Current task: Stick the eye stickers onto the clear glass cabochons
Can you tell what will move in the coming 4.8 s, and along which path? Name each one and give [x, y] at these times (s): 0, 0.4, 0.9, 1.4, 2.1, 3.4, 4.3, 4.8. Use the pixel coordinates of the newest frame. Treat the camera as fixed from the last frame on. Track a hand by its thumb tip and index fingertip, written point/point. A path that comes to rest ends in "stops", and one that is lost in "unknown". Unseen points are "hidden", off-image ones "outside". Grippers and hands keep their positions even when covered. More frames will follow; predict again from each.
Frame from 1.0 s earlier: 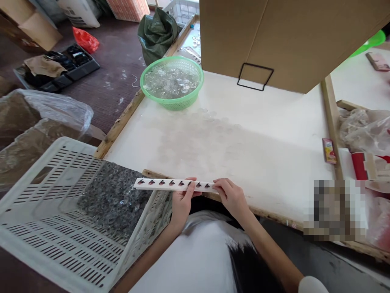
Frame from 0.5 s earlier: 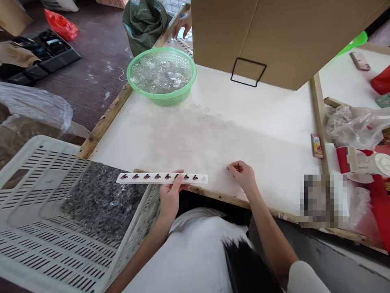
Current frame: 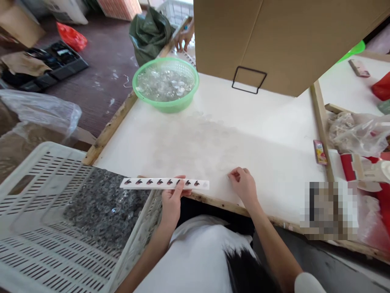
white eye sticker strip: [165, 183] [174, 179] [178, 181] [171, 181] [170, 182] [185, 179] [191, 178] [192, 179]
clear glass cabochon: [230, 175] [250, 177] stops
clear glass cabochon: hidden hidden hidden hidden [225, 171] [236, 174] stops
clear glass cabochon: hidden hidden hidden hidden hidden [235, 159] [239, 164] [241, 167]
left hand: [183, 182]/[184, 177] [192, 180]/[193, 176] [197, 181]/[199, 176] [190, 180]/[191, 177] [190, 181]/[192, 178] [192, 180]/[196, 184] [199, 181]/[199, 173] [196, 181]/[200, 175]
right hand: [233, 175]/[233, 175] [251, 174]/[248, 172] [216, 182]/[211, 180] [229, 168]/[229, 171] [228, 170]/[226, 171] [237, 158]/[238, 159] [228, 170]/[224, 168] [212, 180]/[210, 183]

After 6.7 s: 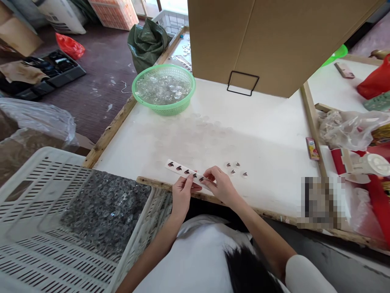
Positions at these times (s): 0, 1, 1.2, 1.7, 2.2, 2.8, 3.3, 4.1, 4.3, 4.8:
white eye sticker strip: [200, 178] [201, 177] [202, 178] [206, 171] [204, 173] [205, 179] [203, 177] [200, 177] [198, 177] [205, 184]
left hand: [193, 175]/[196, 175] [193, 172]/[193, 175] [194, 172]/[193, 169] [201, 171]/[201, 171] [195, 170]/[197, 171] [193, 173]/[193, 176] [192, 172]/[193, 173] [189, 173]/[190, 171] [188, 173]/[190, 179] [186, 175]/[187, 181]
right hand: [205, 179]/[204, 178] [234, 147]/[234, 148] [235, 147]/[235, 146] [208, 168]/[205, 169] [205, 171]/[202, 171] [229, 149]/[230, 150] [229, 152]/[226, 152] [200, 175]/[198, 174] [200, 176]/[196, 179] [212, 150]/[213, 151]

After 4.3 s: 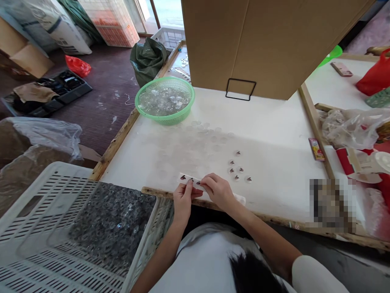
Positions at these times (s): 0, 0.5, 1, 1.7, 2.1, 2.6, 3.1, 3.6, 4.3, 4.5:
white eye sticker strip: [202, 185] [209, 192] [208, 192] [210, 193] [208, 193] [212, 194] [226, 197] [212, 199] [208, 199] [207, 196]
clear glass cabochon: hidden [212, 158] [221, 160] hidden hidden hidden [226, 162] stops
clear glass cabochon: hidden hidden hidden hidden [207, 170] [220, 170] [224, 171] stops
clear glass cabochon: hidden hidden hidden hidden hidden hidden hidden hidden [214, 177] [225, 174]
left hand: [192, 182]/[194, 187] [190, 184]/[191, 190] [188, 184]/[191, 185] [187, 183]/[191, 182] [186, 183]/[190, 182] [187, 184]/[191, 181] [184, 182]/[192, 187] [187, 185]/[195, 187] [178, 187]/[186, 187] [171, 183]/[180, 184]
right hand: [204, 184]/[201, 187] [215, 157]/[215, 158] [223, 160]/[223, 155] [209, 171]/[209, 172] [210, 169]/[210, 170] [224, 168]/[224, 166] [191, 181]/[188, 183] [211, 178]/[211, 180] [217, 175]/[217, 176] [227, 173]/[228, 171]

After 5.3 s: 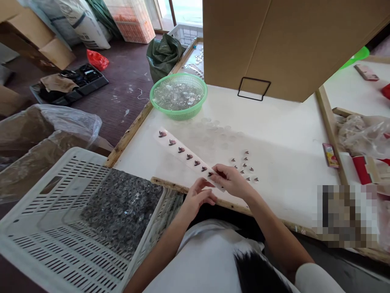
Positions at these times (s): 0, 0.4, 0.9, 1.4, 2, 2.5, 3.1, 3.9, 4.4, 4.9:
white eye sticker strip: [191, 159] [174, 177] [146, 184] [140, 190] [155, 184] [162, 185] [156, 184] [168, 182] [167, 183] [155, 188]
clear glass cabochon: hidden hidden hidden [206, 178] [226, 174] [237, 172] stops
clear glass cabochon: hidden hidden hidden hidden hidden hidden [210, 159] [225, 165] stops
left hand: [212, 188]/[214, 185] [194, 174]/[197, 169] [177, 177]/[176, 174] [170, 181]/[170, 178] [183, 179]/[183, 176] [188, 182]/[188, 179] [183, 180]/[184, 178] [192, 181]/[192, 178] [182, 180]/[187, 179] [172, 184]/[178, 182]
right hand: [210, 179]/[213, 183] [215, 177]/[214, 175] [216, 169]/[217, 171] [209, 177]/[208, 178] [229, 171]/[227, 171] [202, 178]/[201, 179] [213, 159]/[212, 160] [201, 178]/[199, 175] [205, 172]/[205, 173] [204, 170]/[205, 171]

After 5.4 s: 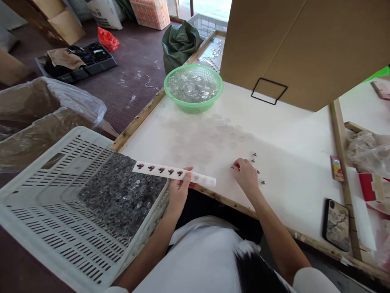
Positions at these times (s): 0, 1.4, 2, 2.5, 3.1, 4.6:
white eye sticker strip: [174, 173] [163, 177] [196, 175] [201, 174] [197, 172] [200, 173]
clear glass cabochon: hidden [202, 173] [233, 171] stops
clear glass cabochon: hidden hidden hidden hidden [235, 143] [234, 151]
left hand: [191, 173]/[193, 169] [169, 175]/[173, 176] [200, 174]/[202, 168] [198, 174]/[200, 176] [194, 170]/[196, 171] [198, 170]/[201, 172]
right hand: [235, 165]/[234, 165] [204, 171]/[203, 172] [234, 168]/[231, 167] [211, 176]/[208, 177] [236, 142]/[237, 144] [234, 151]/[234, 148]

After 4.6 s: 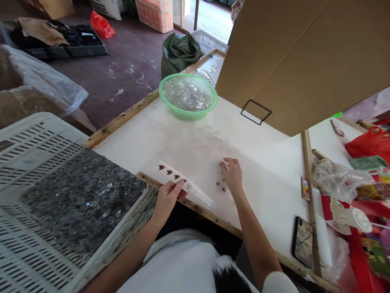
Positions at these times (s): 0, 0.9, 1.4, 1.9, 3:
white eye sticker strip: [186, 184] [194, 184] [194, 186] [195, 187] [201, 189]
clear glass cabochon: hidden hidden [229, 152] [232, 160] [232, 169]
right hand: [221, 165]/[222, 161] [228, 156]/[227, 157] [232, 151]/[232, 153] [232, 158]/[235, 156] [237, 149]/[238, 151]

